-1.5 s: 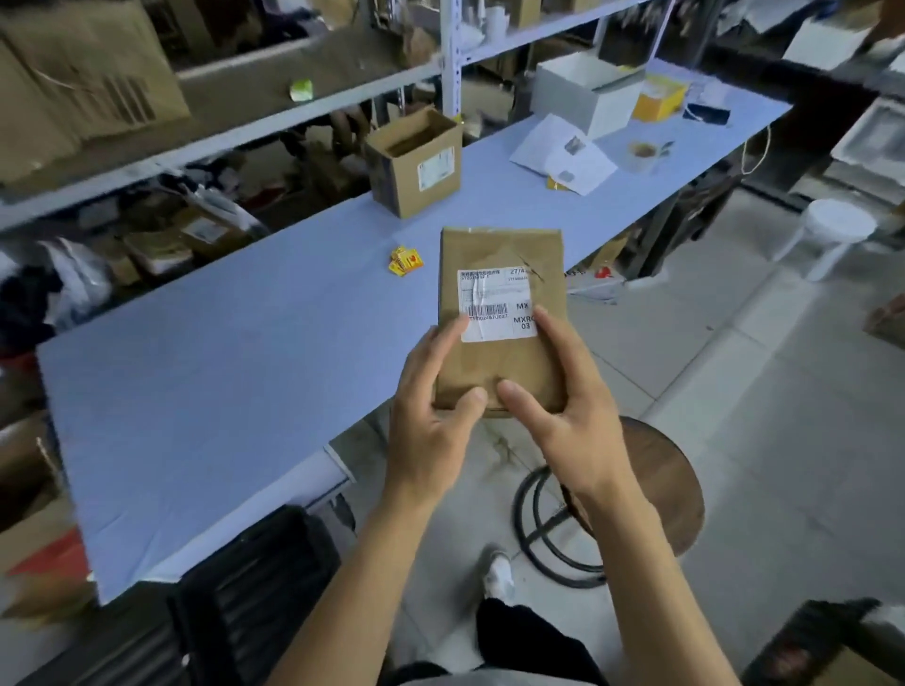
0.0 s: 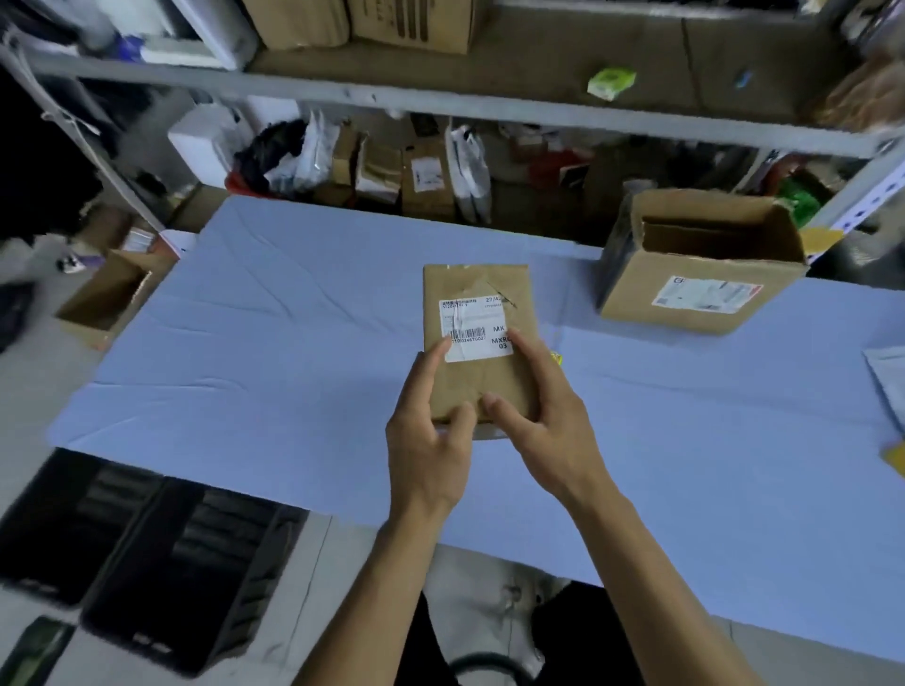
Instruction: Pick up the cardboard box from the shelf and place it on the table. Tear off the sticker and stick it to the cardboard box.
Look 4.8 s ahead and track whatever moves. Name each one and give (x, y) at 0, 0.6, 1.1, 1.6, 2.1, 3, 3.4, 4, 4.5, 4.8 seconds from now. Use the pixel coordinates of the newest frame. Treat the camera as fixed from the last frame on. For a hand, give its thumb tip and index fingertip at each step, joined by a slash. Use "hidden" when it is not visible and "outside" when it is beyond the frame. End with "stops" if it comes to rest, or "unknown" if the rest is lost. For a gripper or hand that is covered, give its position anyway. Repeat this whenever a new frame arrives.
small sealed cardboard box with white label: (479, 344) (464, 446) (452, 428) (430, 363) (427, 355) stops
yellow and red fragile sticker: hidden (546, 377) (546, 377) (546, 377) (546, 377) (544, 376) (549, 376) (458, 438) (444, 437) (451, 428)
left hand: (463, 403)/(454, 335) (456, 487)/(447, 449) (460, 488)/(439, 440) (383, 395)/(391, 361) (395, 394)/(367, 357) (541, 407)/(525, 375) (540, 413)/(531, 381) (459, 433)/(459, 429) (439, 445)/(437, 454) (450, 451)/(449, 450)
right hand: (490, 396)/(507, 329) (464, 487)/(481, 431) (477, 485)/(495, 408) (436, 397)/(462, 347) (457, 403)/(466, 353) (554, 384)/(564, 375) (562, 389)/(565, 375) (471, 434)/(469, 441) (460, 441)/(456, 443) (463, 440)/(454, 442)

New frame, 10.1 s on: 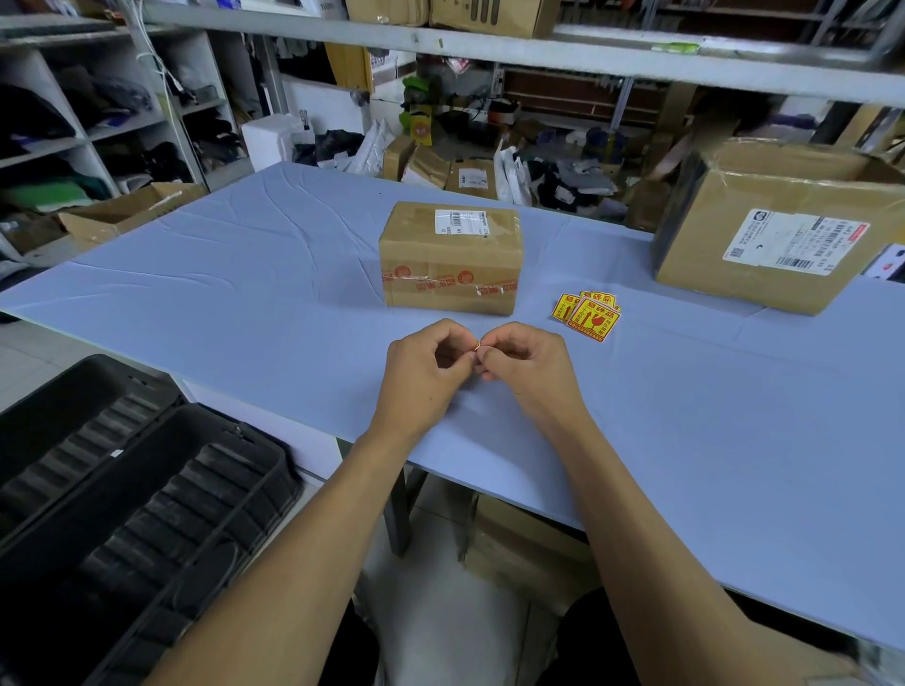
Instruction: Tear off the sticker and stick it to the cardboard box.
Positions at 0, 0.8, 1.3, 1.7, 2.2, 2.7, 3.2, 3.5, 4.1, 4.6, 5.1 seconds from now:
white sticker backing paper: hidden hidden hidden hidden (482, 350) (569, 348) (559, 345) stops
left hand: (474, 354)/(476, 354) (470, 351)/(478, 353) (471, 355)/(479, 354) (468, 349)/(476, 357) (445, 339)/(454, 344) (437, 340)/(447, 342) (447, 345)/(459, 345) (440, 342)/(449, 341) (446, 331)/(448, 335) (472, 349)/(479, 349) (454, 334)/(462, 347)
right hand: (484, 355)/(479, 355) (488, 354)/(482, 357) (488, 356)/(481, 358) (485, 356)/(477, 361) (495, 362)/(488, 361) (593, 362)/(583, 361) (490, 357)/(491, 364) (477, 368)/(477, 363) (509, 352)/(505, 360) (485, 359)/(493, 370) (497, 345)/(504, 356)

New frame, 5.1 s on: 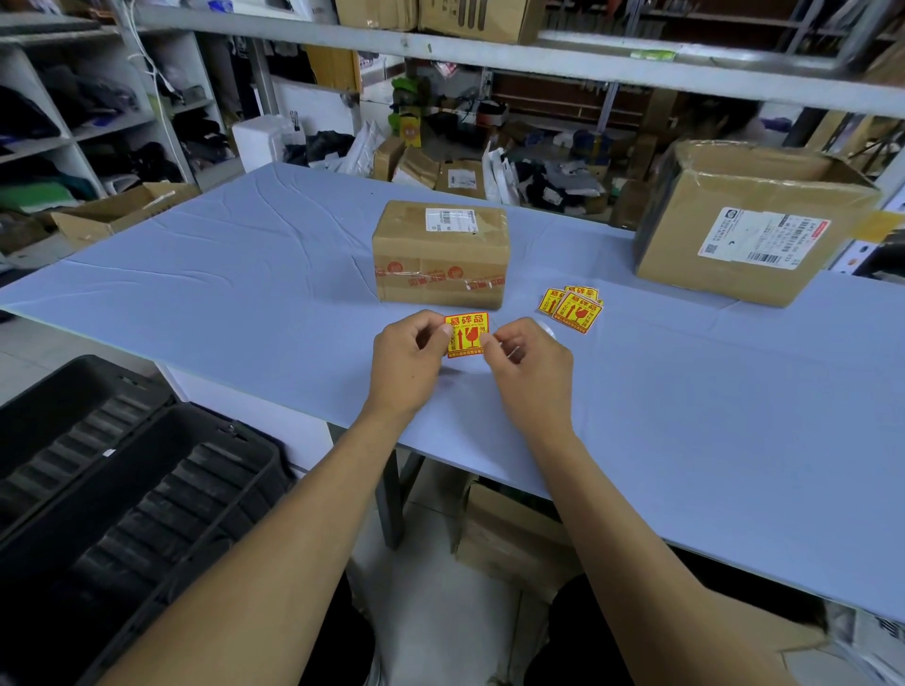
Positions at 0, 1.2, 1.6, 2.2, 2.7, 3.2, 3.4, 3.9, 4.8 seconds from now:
yellow and red fragile sticker: (467, 335) (484, 271) stops
left hand: (445, 325)/(453, 338) (469, 263)/(450, 274) (468, 263)/(450, 275) (466, 264)/(450, 275) (480, 259)/(446, 236) (476, 258)/(443, 233) (479, 273)/(444, 233) (478, 281)/(441, 232) (472, 281)/(444, 231)
right hand: (485, 335)/(492, 346) (499, 266)/(501, 280) (499, 266)/(504, 284) (503, 266)/(515, 290) (491, 264)/(503, 235) (499, 259)/(503, 240) (493, 275)/(504, 237) stops

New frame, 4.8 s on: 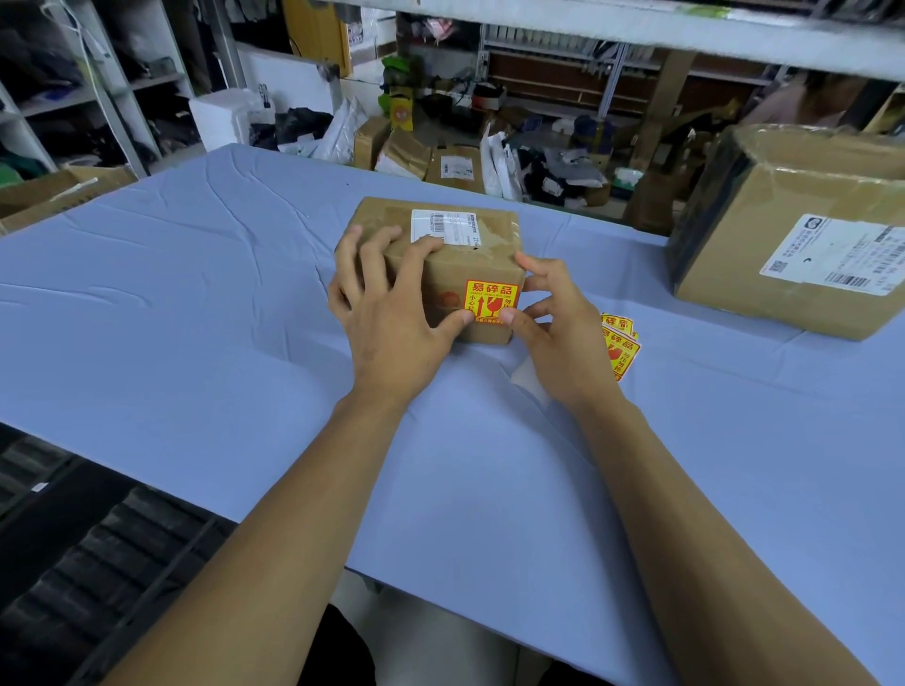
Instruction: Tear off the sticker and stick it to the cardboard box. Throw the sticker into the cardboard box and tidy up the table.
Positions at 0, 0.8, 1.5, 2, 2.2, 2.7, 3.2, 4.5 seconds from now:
small sealed cardboard box with white label: (434, 267) (434, 267) (434, 267) (434, 267) (434, 267) (434, 267) (434, 267) (474, 274)
yellow and red fragile sticker: (491, 301) (492, 302) (492, 302) (492, 302) (492, 302) (492, 302) hidden (533, 324)
white sticker backing paper: (527, 378) (527, 378) (565, 452) (566, 477) (569, 489) (737, 460) hidden hidden
left hand: (472, 312)/(434, 244) (462, 331)/(429, 245) (536, 445)/(549, 449) (542, 455)/(560, 459) (550, 465)/(560, 472) (716, 462)/(732, 468) outside (415, 298)/(412, 219)
right hand: (505, 309)/(517, 256) (511, 324)/(524, 263) (555, 454)/(566, 452) (564, 469)/(575, 473) (579, 471)/(563, 474) (765, 475)/(714, 453) outside (523, 312)/(550, 216)

